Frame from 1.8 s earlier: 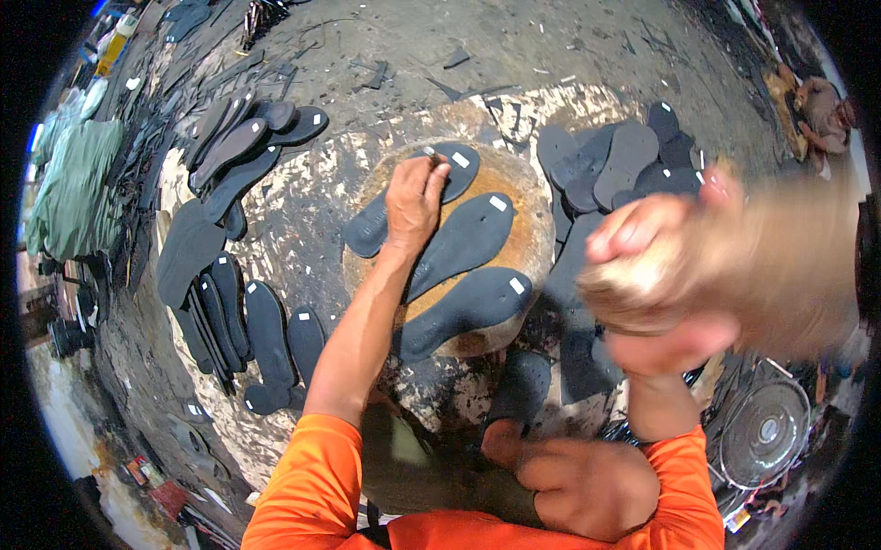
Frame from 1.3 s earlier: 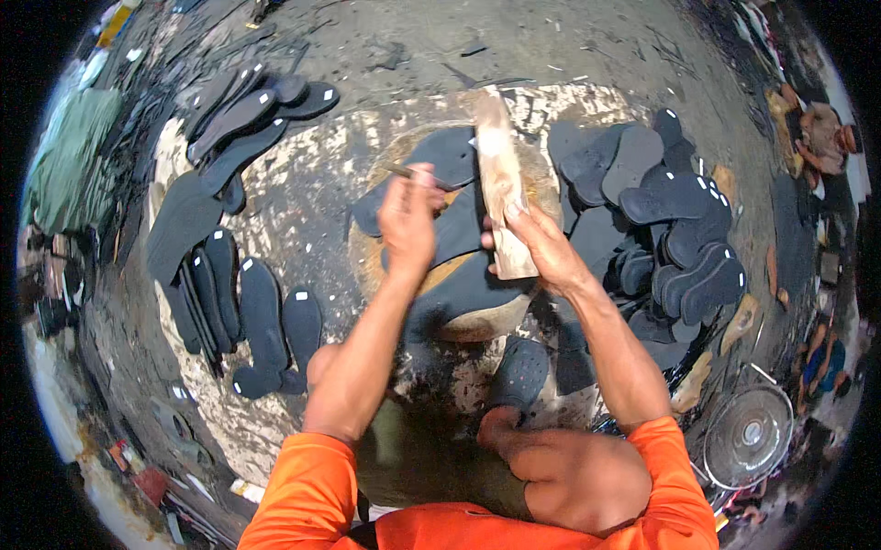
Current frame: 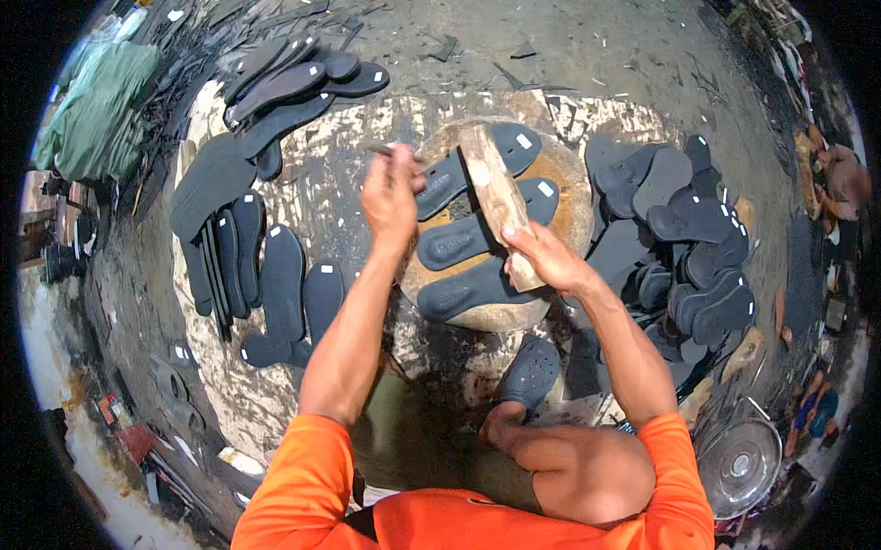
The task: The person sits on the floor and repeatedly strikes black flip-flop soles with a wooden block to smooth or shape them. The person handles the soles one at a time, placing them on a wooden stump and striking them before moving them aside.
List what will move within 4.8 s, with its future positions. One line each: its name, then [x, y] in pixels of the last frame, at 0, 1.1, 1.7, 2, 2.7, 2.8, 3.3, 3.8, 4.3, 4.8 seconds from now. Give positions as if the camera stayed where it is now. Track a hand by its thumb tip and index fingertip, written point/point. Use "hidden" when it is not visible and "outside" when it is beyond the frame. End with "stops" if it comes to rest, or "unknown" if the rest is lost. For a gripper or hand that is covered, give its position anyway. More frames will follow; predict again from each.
wooden block: [500, 203] [509, 218] [658, 319] [524, 265] [718, 375] [498, 267] [521, 288] [716, 381] [506, 306] [532, 305]
thin metal punch: [394, 154] [407, 182] [455, 202] [415, 201] [448, 230] [444, 233] [424, 249] [421, 255] [428, 258] [443, 276]
left hand: [420, 161]/[419, 162] [419, 185]/[424, 188] [456, 222]/[453, 211] [439, 212]/[437, 203] [461, 243]/[459, 234] [462, 249]/[464, 238] [430, 252]/[433, 250] [445, 267]/[439, 258] [440, 262]/[440, 260] [456, 288]/[452, 279]
right hand: [506, 224]/[502, 240] [521, 242]/[511, 263] [541, 317]/[547, 280] [529, 296]/[522, 298] [616, 362]/[591, 287] [526, 332]/[531, 302] [526, 318]/[513, 325] [658, 459]/[632, 334] [517, 341]/[512, 342] [543, 347]/[526, 347]

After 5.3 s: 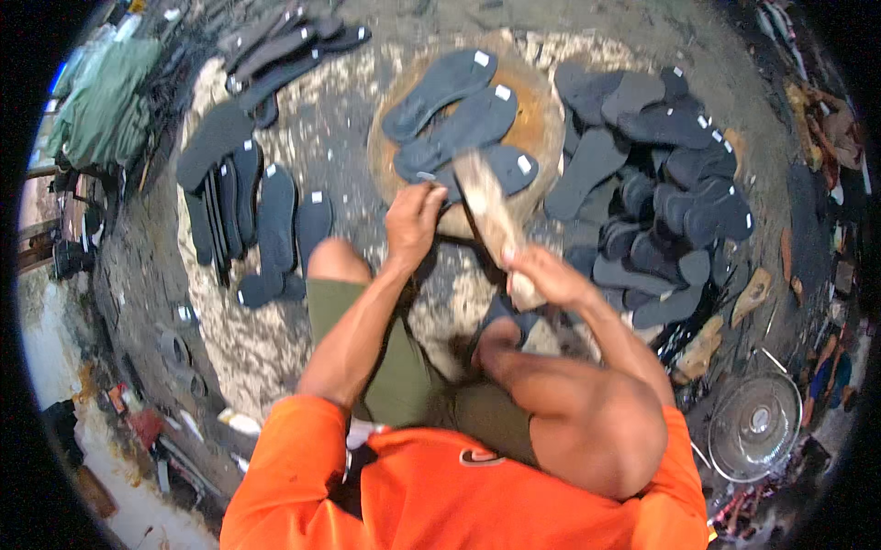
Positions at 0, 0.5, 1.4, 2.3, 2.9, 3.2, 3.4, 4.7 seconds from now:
wooden block: [494, 224] [569, 171] hidden [563, 134] [558, 134] [582, 150] [598, 160] [532, 167]
thin metal punch: [428, 180] hidden hidden [525, 165] [513, 167] [526, 176] [541, 194] [479, 184]
black flip-flop sole: [314, 224] [314, 224] [314, 224] [314, 224] [471, 83] [446, 92] stops
black flip-flop sole: hidden hidden hidden hidden hidden [520, 134] [476, 126] [476, 126]
black flip-flop sole: [277, 220] [277, 220] [277, 220] [298, 239] [436, 84] [474, 138] [482, 149] [478, 182]
left hand: [433, 191]/[433, 188] [464, 223]/[464, 180] [625, 140]/[606, 69] [312, 280]/[285, 255] [402, 143]/[408, 94] [447, 179]/[459, 143] [457, 203]/[467, 167] [490, 179]/[489, 168]
right hand: [506, 260]/[502, 258] [544, 221]/[554, 199] [518, 152]/[521, 145] [554, 149]/[540, 160] [543, 154]/[531, 154] [558, 173]/[550, 162] [571, 188]/[566, 174] [521, 208]/[528, 191]

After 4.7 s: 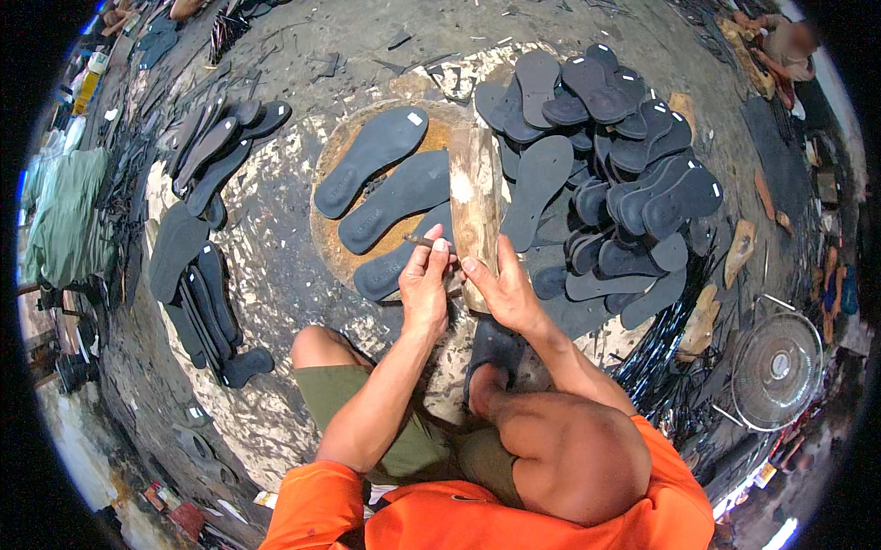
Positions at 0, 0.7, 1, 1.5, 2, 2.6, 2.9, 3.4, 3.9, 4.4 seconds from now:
wooden block: [474, 213] [503, 239] [718, 287] [500, 258] [537, 166] [487, 202] [489, 191] [594, 133] [443, 139] [423, 159]
thin metal punch: [427, 243] [433, 205] [450, 214] [404, 177] [414, 158] [408, 161] [379, 120] [413, 121] [392, 166] [320, 168]
left hand: [435, 237]/[434, 223] [446, 213]/[443, 209] [454, 227]/[454, 216] [414, 175]/[417, 176] [428, 165]/[426, 164] [414, 169]/[415, 164] [391, 121]/[390, 127] [409, 138]/[406, 130] [397, 162]/[404, 167] [325, 165]/[331, 170]
right hand: [472, 259]/[477, 237] [512, 261]/[501, 264] [594, 281]/[580, 213] [507, 289]/[507, 288] [555, 207]/[535, 207] [496, 226]/[487, 233] [498, 220]/[488, 232] [469, 178]/[476, 154] [445, 159]/[434, 167] [429, 168]/[428, 192]

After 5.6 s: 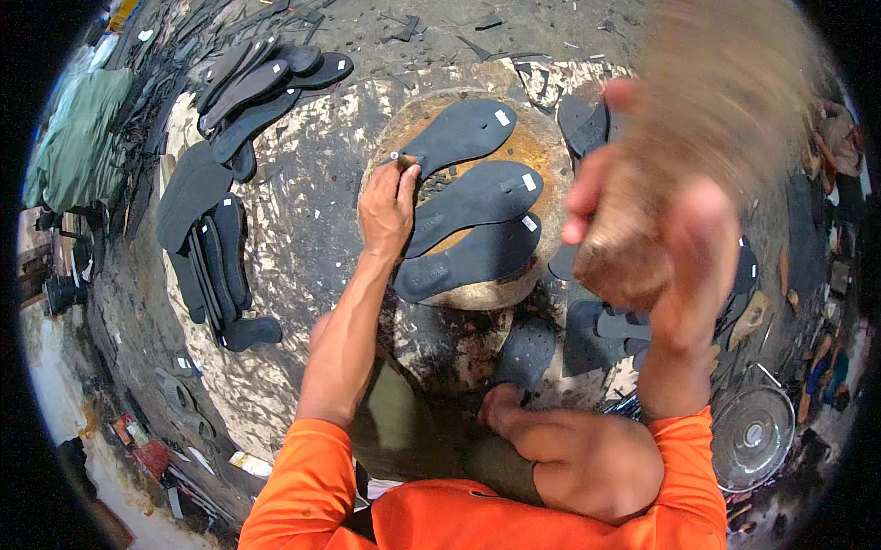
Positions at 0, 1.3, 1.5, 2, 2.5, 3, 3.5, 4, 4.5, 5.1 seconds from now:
wooden block: [681, 151] [471, 233] [507, 246] [503, 250] [719, 341] [503, 264] [513, 250] [536, 275] [756, 427] [521, 292]
thin metal punch: [401, 159] [402, 183] [402, 187] [409, 210] [429, 217] [354, 241] [461, 268] [437, 229] [451, 226] [439, 245]
left hand: [419, 168]/[414, 162] [433, 205]/[432, 190] [417, 203]/[416, 196] [422, 213]/[421, 210] [440, 226]/[432, 218] [363, 237]/[372, 237] [468, 271]/[470, 271] [445, 231]/[444, 224] [458, 240]/[453, 230] [450, 249]/[446, 245]
right hand: [673, 208]/[598, 147] [499, 281]/[510, 259] [510, 278]/[505, 281] [516, 258]/[498, 266] [675, 323]/[601, 267] [510, 290]/[501, 289] [503, 291]/[503, 271] [547, 293]/[525, 285] [739, 436]/[668, 281] [524, 318]/[518, 311]

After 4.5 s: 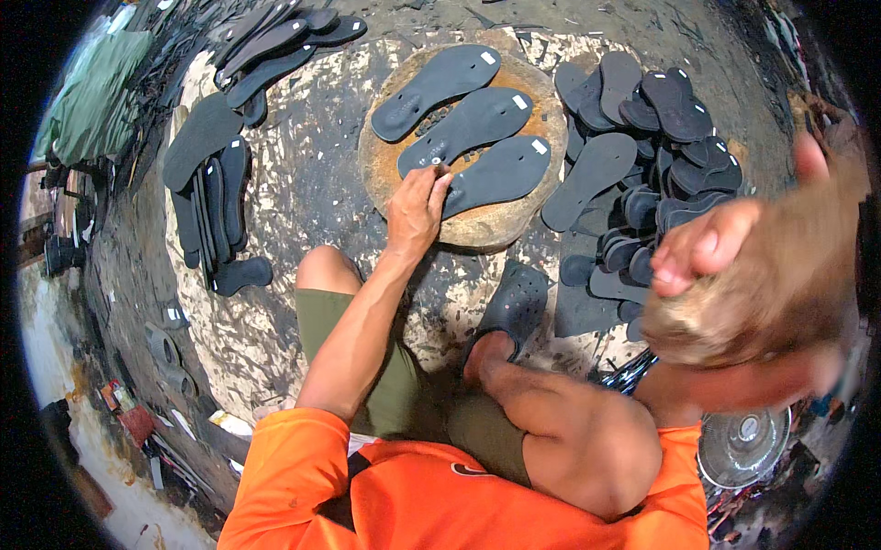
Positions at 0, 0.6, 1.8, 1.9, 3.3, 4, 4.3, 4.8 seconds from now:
wooden block: [764, 275] [507, 238] [510, 222] [516, 213] [563, 162] [582, 170] [580, 172] [551, 154]
thin metal punch: [439, 165] [427, 184] hidden hidden [530, 200] [557, 226] [552, 225] [523, 200]
black flip-flop sole: hidden hidden hidden hidden hidden hidden [202, 137] [282, 163]
left hand: [445, 178]/[441, 170] [437, 186]/[434, 186] [466, 240]/[462, 235] [489, 269]/[483, 256] [263, 131]/[232, 128] [199, 127]/[175, 128] [209, 169]/[187, 148] [309, 208]/[283, 177]
right hand: [746, 253]/[636, 154] [510, 262]/[505, 259] [502, 274]/[509, 251] [500, 270]/[518, 235] [554, 179]/[545, 180] [580, 189]/[575, 188] [576, 192]/[568, 189] [546, 172]/[538, 175]

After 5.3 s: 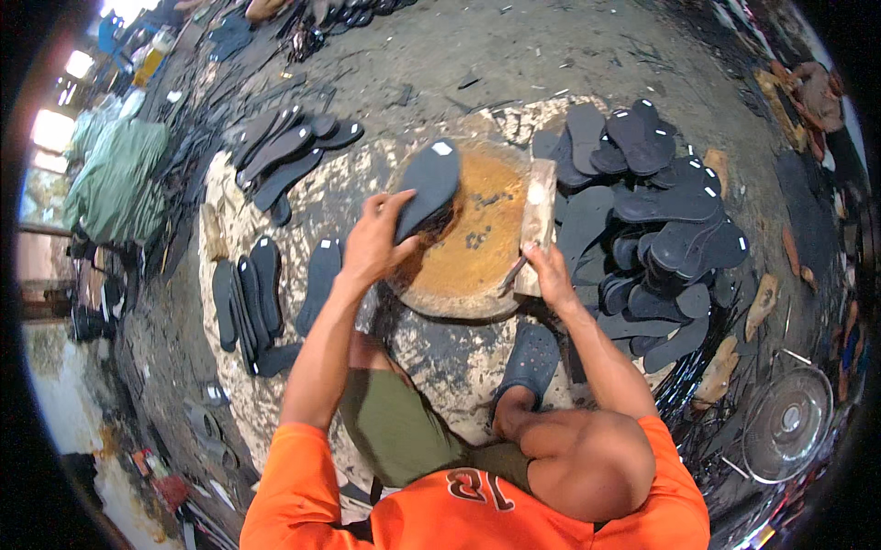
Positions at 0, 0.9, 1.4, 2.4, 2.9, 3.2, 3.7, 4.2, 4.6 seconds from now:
wooden block: [537, 227] [519, 239] [545, 256] [535, 273] [545, 265] [584, 178] [511, 225] [524, 235] [653, 100]
thin metal punch: [512, 274] [487, 251] [471, 236] [465, 203] [462, 187] [464, 187] [446, 167] [428, 150] [441, 150]
black flip-flop sole: [425, 187] [482, 272] stops
black flip-flop sole: [435, 213] [458, 223] stops
left hand: [404, 241]/[397, 195] [512, 305]/[506, 291] [485, 243]/[486, 244] [510, 262]/[510, 251] [474, 189]/[472, 191] [478, 194]/[475, 197] [488, 213]/[486, 203] [440, 148]/[440, 157] [451, 154]/[447, 155]
right hand: [525, 248]/[520, 238] [514, 285]/[535, 258] [536, 284]/[543, 274] [552, 313]/[560, 295] [552, 289]/[541, 298] [598, 212]/[579, 220] [530, 253]/[529, 245] [531, 252]/[525, 265] [611, 85]/[586, 103]

